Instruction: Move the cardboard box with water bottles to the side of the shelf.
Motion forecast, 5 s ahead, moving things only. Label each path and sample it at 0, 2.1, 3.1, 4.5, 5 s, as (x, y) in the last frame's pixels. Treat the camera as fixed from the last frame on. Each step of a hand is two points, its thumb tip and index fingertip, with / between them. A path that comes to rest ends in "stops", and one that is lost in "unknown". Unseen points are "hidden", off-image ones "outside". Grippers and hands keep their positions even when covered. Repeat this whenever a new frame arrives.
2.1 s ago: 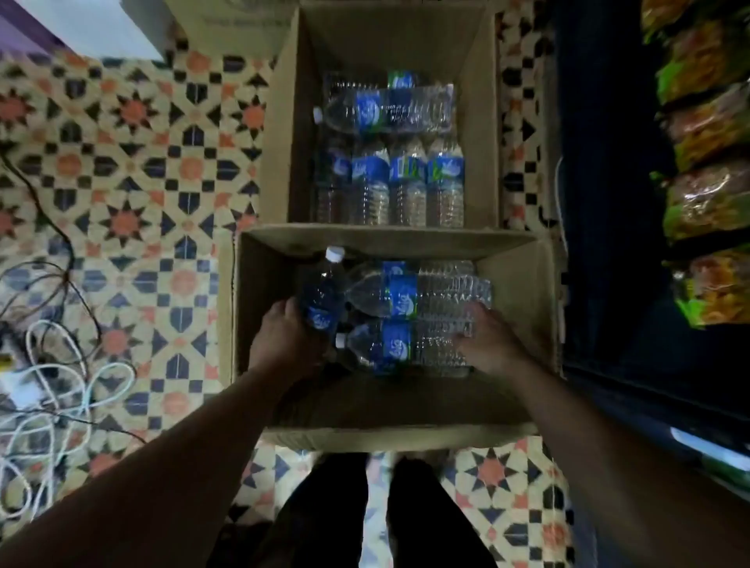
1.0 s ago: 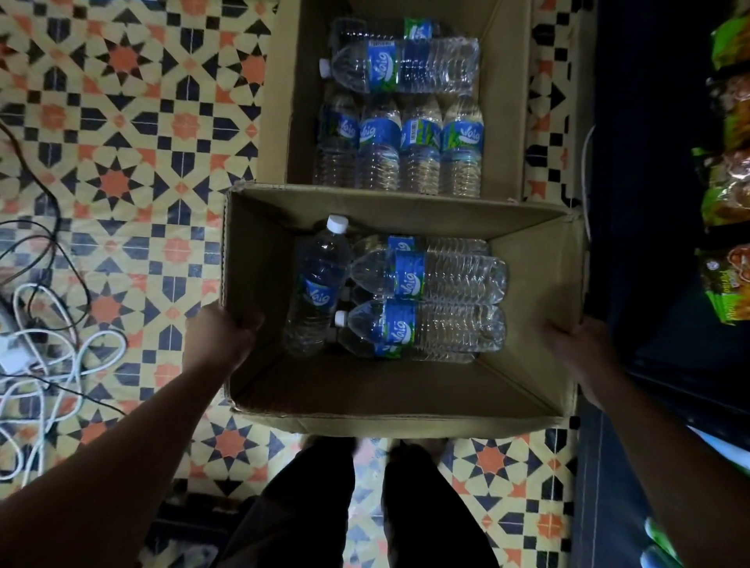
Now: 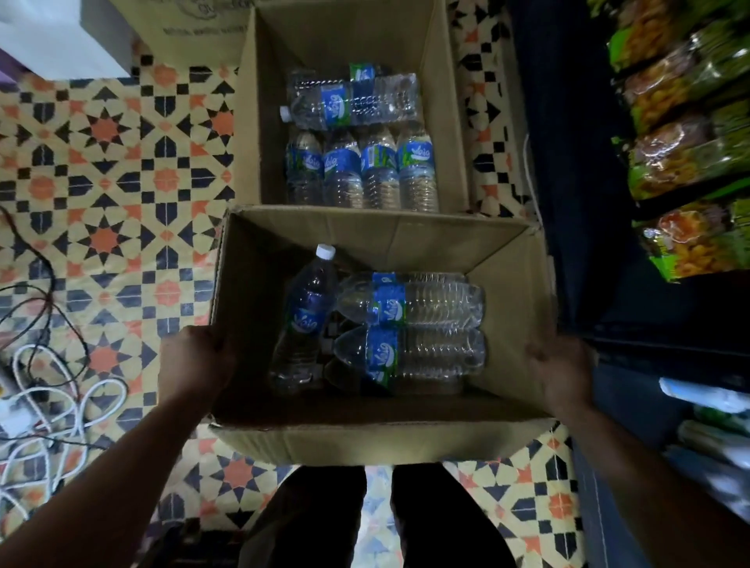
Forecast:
wide cardboard box of water bottles: (384, 331) outside outside (511, 472) (511, 472)
clear water bottle with blue label: (305, 319) outside outside outside hidden
clear water bottle with blue label: (408, 351) outside outside outside hidden
clear water bottle with blue label: (405, 302) outside outside hidden hidden
clear water bottle with blue label: (393, 382) outside outside hidden hidden
left hand: (229, 340)/(224, 350) (530, 526)/(514, 537) (556, 525)/(525, 500) unknown
right hand: (532, 350)/(539, 363) outside outside (671, 527)/(651, 501) (515, 174)/(523, 161)

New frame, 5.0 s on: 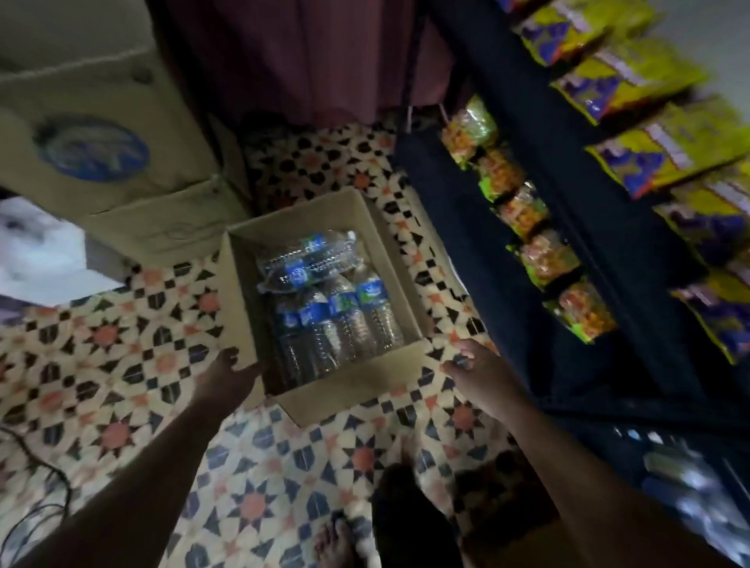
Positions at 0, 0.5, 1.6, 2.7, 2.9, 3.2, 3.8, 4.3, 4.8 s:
squarish cardboard box of water bottles: (325, 305) (325, 305) (337, 306) (319, 438) (319, 456) (311, 473) (303, 456) (300, 459) (295, 471)
left hand: (266, 352)/(234, 349) (279, 332)/(244, 328) (253, 323)/(246, 323) (204, 485)/(187, 488) (199, 517)/(182, 520) (187, 544)/(170, 546) (198, 547)/(189, 561) (200, 539)/(188, 555) (197, 557)/outside
right hand: (445, 355)/(448, 337) (399, 305)/(410, 280) (390, 278)/(399, 279) (395, 415)/(401, 417) (388, 440)/(399, 438) (379, 469)/(389, 465) (373, 474)/(385, 471) (371, 473)/(382, 472) (381, 501)/(386, 485)

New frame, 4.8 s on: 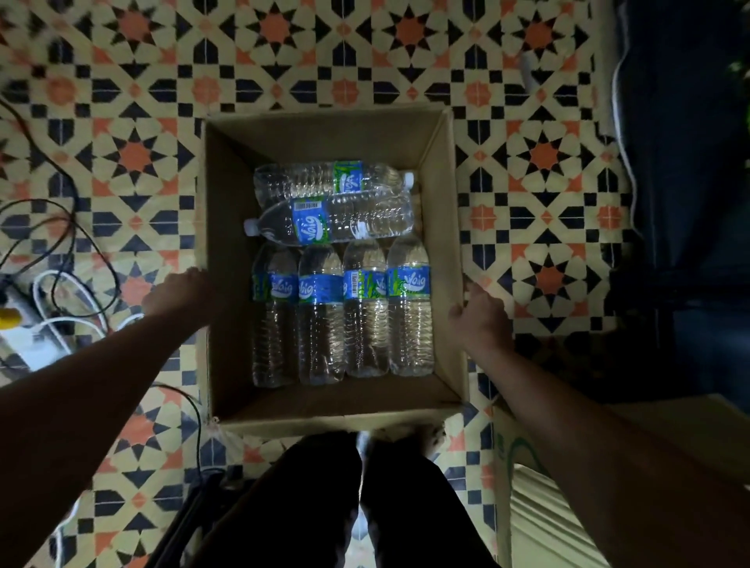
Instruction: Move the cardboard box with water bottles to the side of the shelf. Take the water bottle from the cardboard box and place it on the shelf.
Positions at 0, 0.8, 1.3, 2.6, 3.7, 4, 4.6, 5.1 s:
squarish cardboard box of water bottles: (334, 269) (363, 253) (363, 253) (363, 253) (363, 253) (363, 253) hidden hidden
clear water bottle with blue label: hidden (606, 465) (606, 465) (612, 464) outside hidden hidden hidden
left hand: (219, 286)/(198, 293) outside/(748, 525) outside (593, 498)/(596, 453) outside unknown
right hand: (461, 300)/(467, 289) outside outside outside outside unknown

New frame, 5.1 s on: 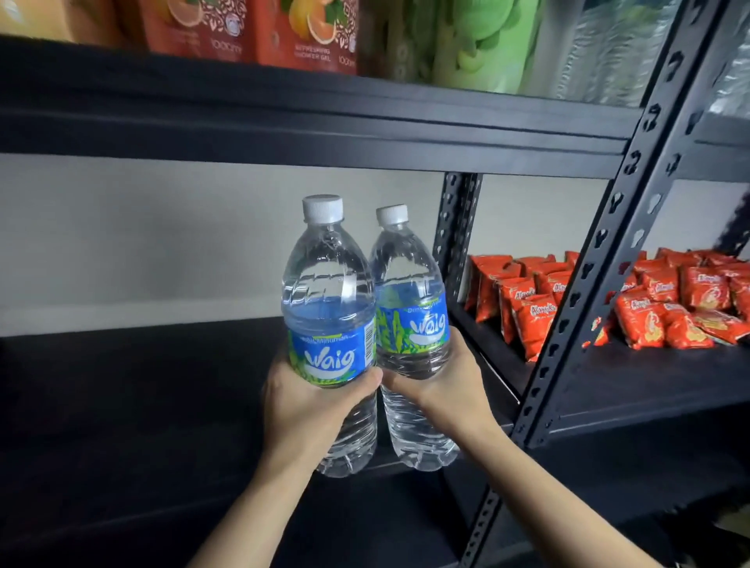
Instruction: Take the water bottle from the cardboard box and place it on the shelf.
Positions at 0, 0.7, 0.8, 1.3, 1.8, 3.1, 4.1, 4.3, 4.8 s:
clear water bottle with blue label: (332, 342) (340, 292) (335, 295) (340, 291) (341, 294) (350, 266) stops
clear water bottle with blue label: (412, 336) (414, 253) (415, 259) (410, 267) (407, 265) stops
left hand: (382, 378)/(340, 353) (373, 317)/(332, 299) (368, 321)/(328, 303) (371, 319)/(330, 298) (371, 321)/(326, 303) (372, 313)/(330, 290) (367, 325)/(336, 309) stops
right hand: (377, 378)/(413, 333) (390, 265)/(422, 252) (392, 270)/(423, 257) (384, 293)/(418, 269) (384, 295)/(416, 279) (409, 357)/(420, 336) stops

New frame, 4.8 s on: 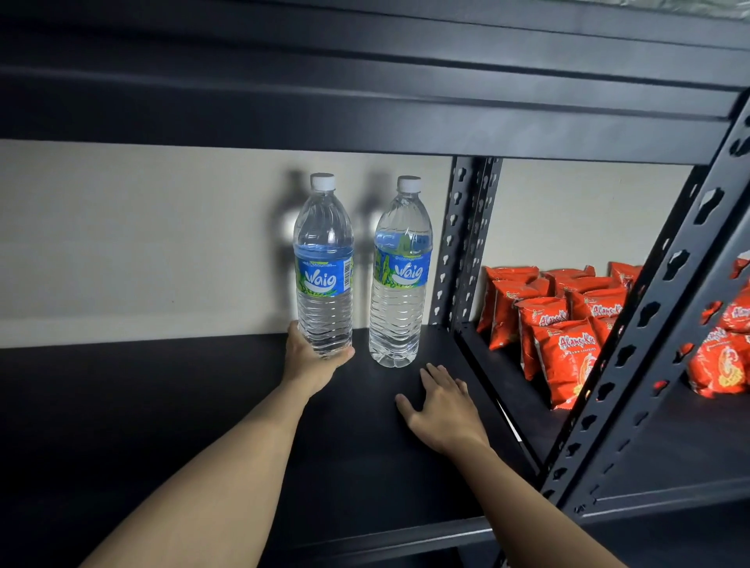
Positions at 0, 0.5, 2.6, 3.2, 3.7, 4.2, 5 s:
left hand: (354, 353)/(312, 328) (309, 429)/(284, 394) unknown
right hand: (399, 393)/(425, 364) (398, 418)/(407, 393) outside outside outside outside outside

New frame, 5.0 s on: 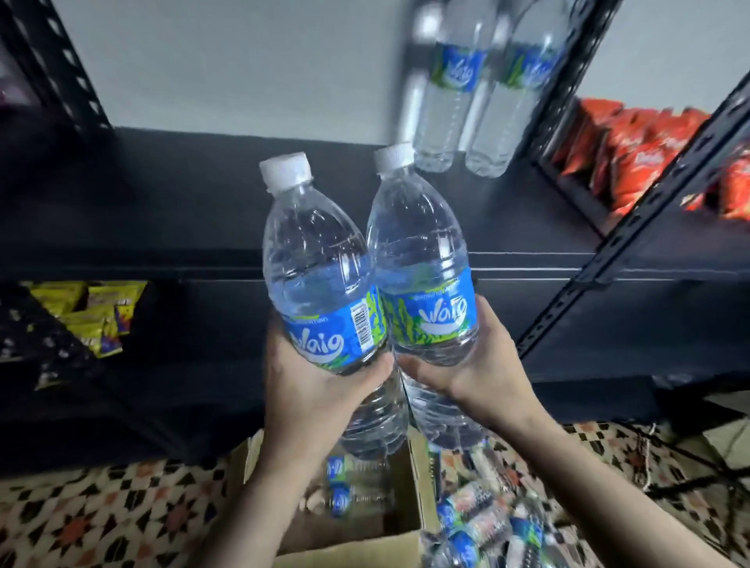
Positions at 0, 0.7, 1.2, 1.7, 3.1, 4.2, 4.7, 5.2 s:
clear water bottle with blue label: (429, 307) (449, 149) (395, 80) (384, 74) (379, 78) stops
clear water bottle with blue label: (334, 319) (371, 150) (320, 72) (284, 53) (306, 57) (302, 73) stops
left hand: (391, 360)/(328, 305) (421, 167)/(356, 136) (369, 89)/(295, 62) (328, 77)/(262, 32) (338, 76)/(287, 38) (333, 144)/(289, 113) (328, 149)/(292, 128) (327, 150)/(293, 131)
right hand: (400, 364)/(438, 303) (426, 185)/(453, 140) (370, 112)/(407, 73) (356, 87)/(398, 69) (379, 184)/(394, 168) (377, 185)/(394, 166) (380, 183)/(399, 167) (380, 182)/(401, 167)

